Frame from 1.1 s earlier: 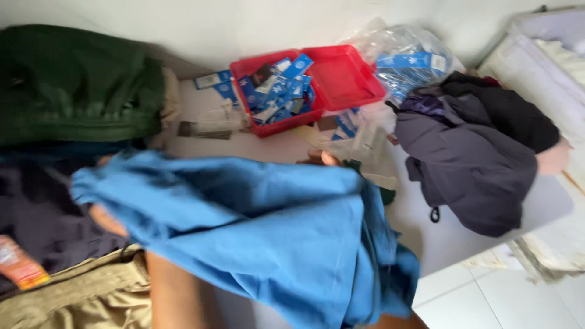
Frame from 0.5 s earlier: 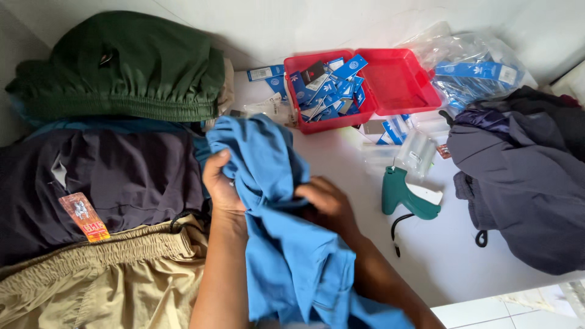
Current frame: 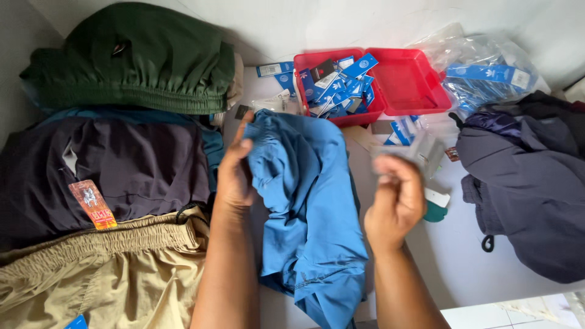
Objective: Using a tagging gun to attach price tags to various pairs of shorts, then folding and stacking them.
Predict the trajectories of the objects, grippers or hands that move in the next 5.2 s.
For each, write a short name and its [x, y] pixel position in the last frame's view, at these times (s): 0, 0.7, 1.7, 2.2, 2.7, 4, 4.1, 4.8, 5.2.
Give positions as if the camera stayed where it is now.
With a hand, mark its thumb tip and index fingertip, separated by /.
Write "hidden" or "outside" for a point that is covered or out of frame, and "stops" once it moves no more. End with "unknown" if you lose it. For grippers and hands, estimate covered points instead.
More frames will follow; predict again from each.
blue shorts: [309, 210] [319, 209] [368, 193] [316, 224] [353, 154] [305, 237] [304, 235] [306, 234] [312, 284]
left hand: [250, 148]/[252, 118] [297, 155]/[296, 150] [323, 144]/[329, 142] [260, 163]/[253, 160] [261, 152]/[220, 119] outside/[261, 283] [256, 327]/[257, 285] [226, 328]/[239, 275] outside
right hand: [379, 181]/[376, 168] [351, 170]/[345, 154] [377, 110]/[395, 88] [371, 171]/[360, 151] [538, 45]/outside [360, 280]/[351, 273] [368, 274]/[365, 267] [407, 269]/[391, 264] outside

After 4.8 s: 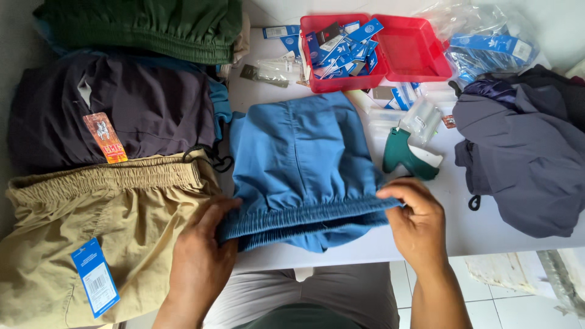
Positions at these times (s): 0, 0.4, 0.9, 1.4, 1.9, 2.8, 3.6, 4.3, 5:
blue shorts: [303, 174] [308, 213] [308, 191] [300, 205] [308, 182] [303, 162] [304, 153] [297, 155] [301, 163]
left hand: [227, 253]/[241, 207] [231, 320]/[256, 284] [244, 235]/[257, 227] [265, 222]/[255, 223] [254, 179]/[254, 171] [251, 175]/[226, 141] [250, 161]/[239, 112] [260, 151]/[262, 119] [296, 144]/[289, 136]
right hand: [395, 209]/[380, 203] [411, 268]/[392, 263] [398, 240]/[391, 225] [355, 215]/[350, 187] [372, 167]/[373, 139] [369, 169]/[371, 153] [367, 160]/[364, 124] [315, 170]/[324, 140] [304, 148]/[309, 141]

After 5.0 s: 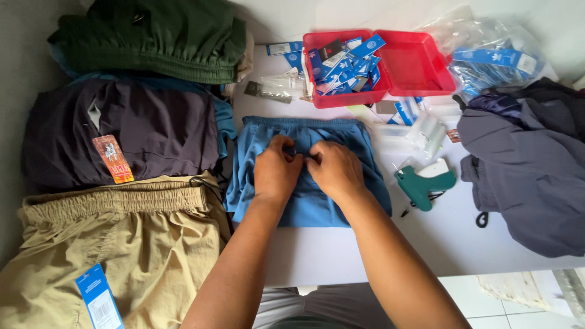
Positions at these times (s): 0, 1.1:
left hand: [300, 162]/[293, 154] [311, 151]/[303, 154]

